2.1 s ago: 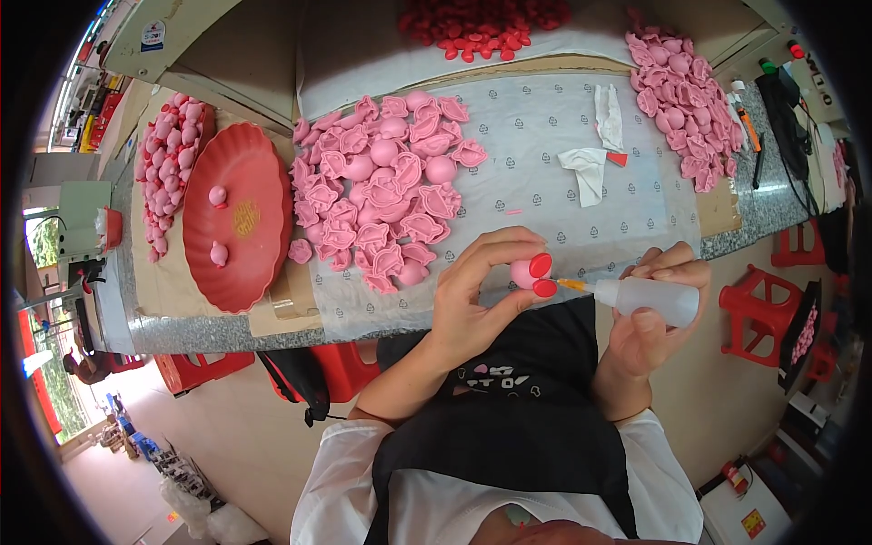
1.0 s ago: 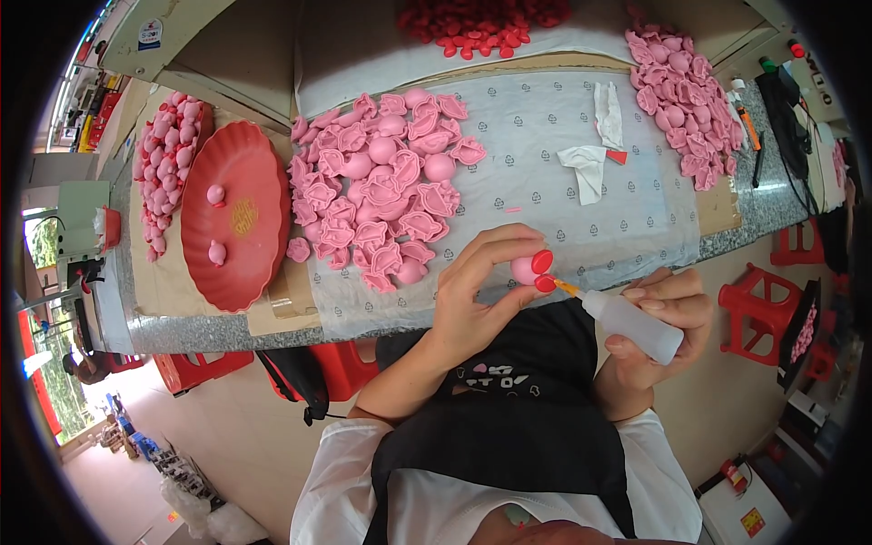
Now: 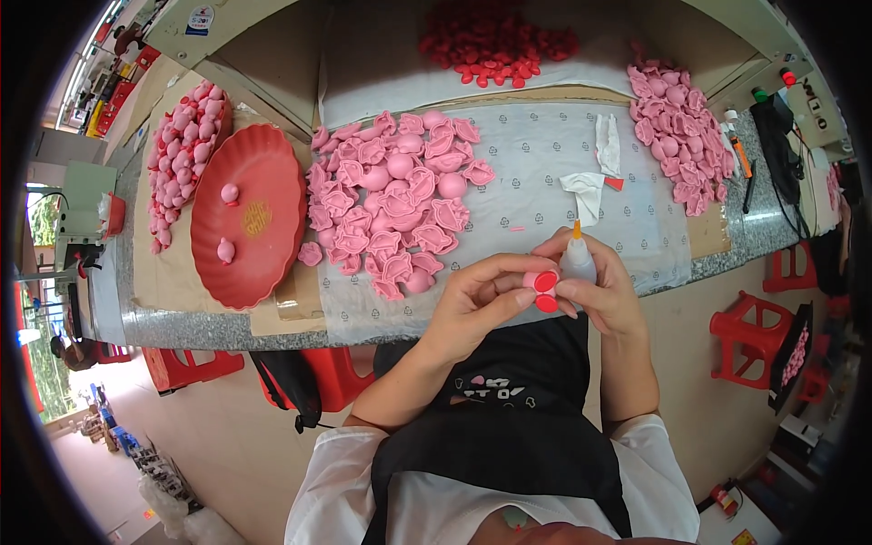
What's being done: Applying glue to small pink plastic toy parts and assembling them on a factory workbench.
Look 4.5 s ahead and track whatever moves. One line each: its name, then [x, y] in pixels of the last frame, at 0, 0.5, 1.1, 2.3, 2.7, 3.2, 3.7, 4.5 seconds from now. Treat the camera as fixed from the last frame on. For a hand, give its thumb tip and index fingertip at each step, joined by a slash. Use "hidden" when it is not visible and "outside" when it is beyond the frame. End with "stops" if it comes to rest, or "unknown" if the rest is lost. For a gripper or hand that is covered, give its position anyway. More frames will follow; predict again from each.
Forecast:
pink toy figure with red feet: [542, 289] [543, 293] [545, 294] [550, 304] [550, 297] [573, 432] [575, 435] [549, 278]
glue bottle with orange nozzle: [578, 266] [574, 264] [574, 265] hidden [576, 270] [620, 386] [623, 390] [588, 266]
left hand: [529, 295]/[542, 265] [533, 300]/[546, 276] [535, 298]/[545, 275] [540, 309]/[549, 285] [539, 303]/[549, 280] [549, 456]/[590, 420] [551, 462]/[590, 426] [535, 278]/[541, 227]

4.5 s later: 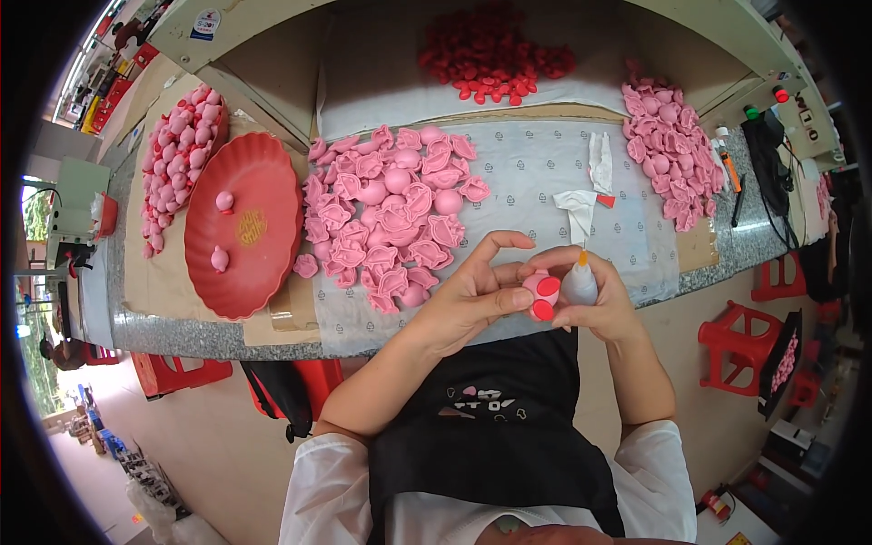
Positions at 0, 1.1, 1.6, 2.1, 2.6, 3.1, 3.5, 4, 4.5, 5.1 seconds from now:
pink toy figure with red feet: [542, 294] [548, 316] [542, 331] [542, 337] [533, 323] [534, 324] [522, 297] [482, 274] [463, 240] [121, 80]
glue bottle with orange nozzle: [580, 282] [580, 296] [578, 307] [578, 311] [568, 295] [570, 294] [572, 273] [626, 222] [629, 223] [628, 211]
left hand: [529, 295]/[535, 244] [540, 319]/[551, 261] [538, 331]/[552, 274] [540, 335]/[557, 278] [530, 319]/[544, 259] [531, 325]/[549, 253] [523, 303]/[535, 231] [485, 281]/[485, 212] [470, 250]/[460, 185] [114, 77]/[106, 57]
right hand: [549, 320]/[537, 266] [556, 321]/[537, 301] [550, 333]/[536, 314] [551, 342]/[537, 320] [542, 323]/[536, 296] [546, 329]/[536, 295] [541, 307]/[542, 274] [595, 225]/[602, 216] [607, 213]/[612, 212] [606, 206]/[610, 205]

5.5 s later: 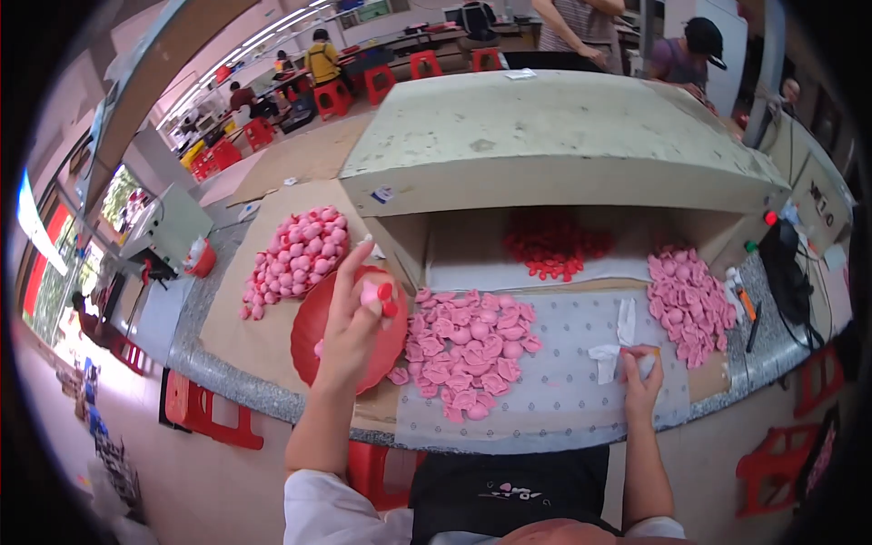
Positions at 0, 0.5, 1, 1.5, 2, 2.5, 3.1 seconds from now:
pink toy figure with red feet: [379, 296] [539, 375] [543, 376] [541, 377] [542, 377] [539, 375] [531, 374]
glue bottle with orange nozzle: [646, 364] [630, 362] [615, 383] [571, 407] [599, 399] [560, 407] [628, 371]
crumpled white tissue: [605, 360] [602, 356] [583, 391] [554, 400] [577, 397] [549, 398] [599, 387]
left hand: [384, 299]/[369, 245] [542, 375]/[537, 335] [542, 377]/[547, 338] [546, 388]/[547, 345] [547, 380]/[548, 341] [543, 384]/[542, 345] [530, 377]/[531, 343]
right hand: [628, 359]/[632, 354] [616, 358]/[621, 346] [592, 378]/[594, 369] [562, 394]/[561, 378] [587, 387]/[588, 371] [564, 392]/[560, 377] [602, 372]/[608, 367]

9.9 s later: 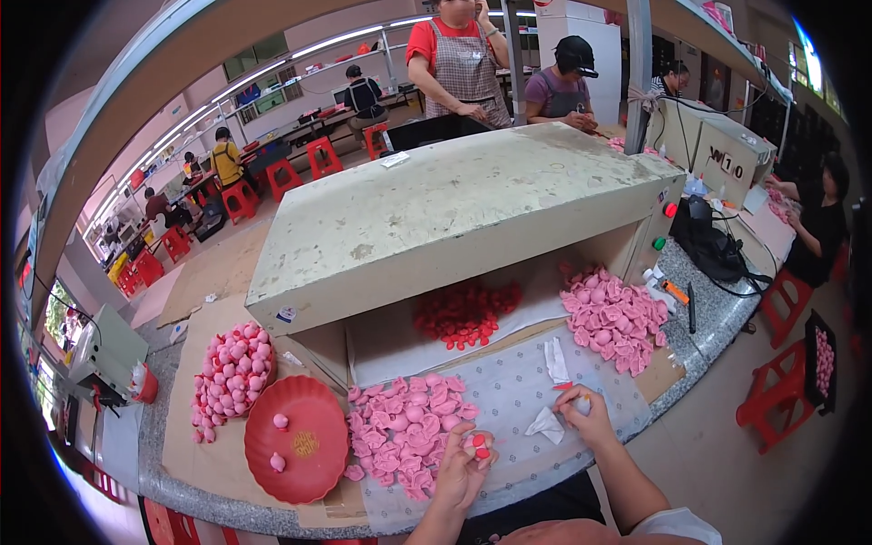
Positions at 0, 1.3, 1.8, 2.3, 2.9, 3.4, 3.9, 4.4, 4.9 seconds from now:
glue bottle with orange nozzle: [580, 405] [581, 407] [581, 406] [582, 405] [581, 407] [658, 336] [674, 317] [587, 402] [577, 409]
right hand: [562, 409]/[561, 406] [562, 409]/[561, 407] [562, 409]/[561, 407] [563, 408]/[561, 407] [564, 408]/[563, 405] [641, 340]/[651, 310] [663, 324]/[670, 301] [569, 405]/[573, 371] [559, 411]/[560, 381]

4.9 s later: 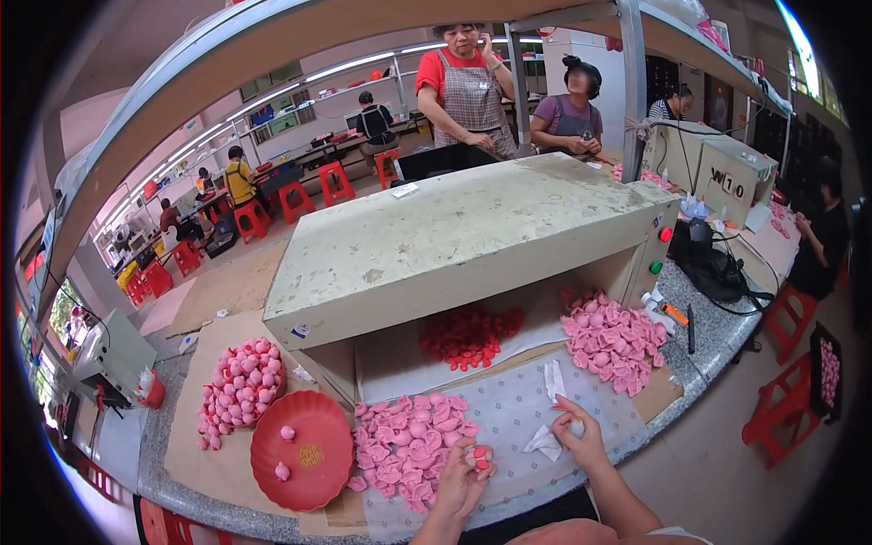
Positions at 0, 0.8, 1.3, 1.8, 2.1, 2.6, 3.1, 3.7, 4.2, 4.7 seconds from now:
pink toy figure with red feet: [478, 458] [478, 458] [479, 457] [479, 456] [481, 454] [476, 450] [480, 457] [471, 463] [444, 476] [201, 287]
glue bottle with orange nozzle: [576, 428] [575, 429] [575, 428] [571, 427] [569, 427] [570, 426] [570, 437] [515, 450] [522, 449] [555, 436]
right hand: [558, 430]/[560, 401] [558, 431]/[557, 404] [558, 431]/[558, 405] [556, 429]/[556, 401] [555, 430]/[554, 402] [555, 427]/[554, 400] [556, 437]/[554, 412] [492, 468]/[481, 439] [496, 467]/[487, 442] [531, 449]/[525, 426]

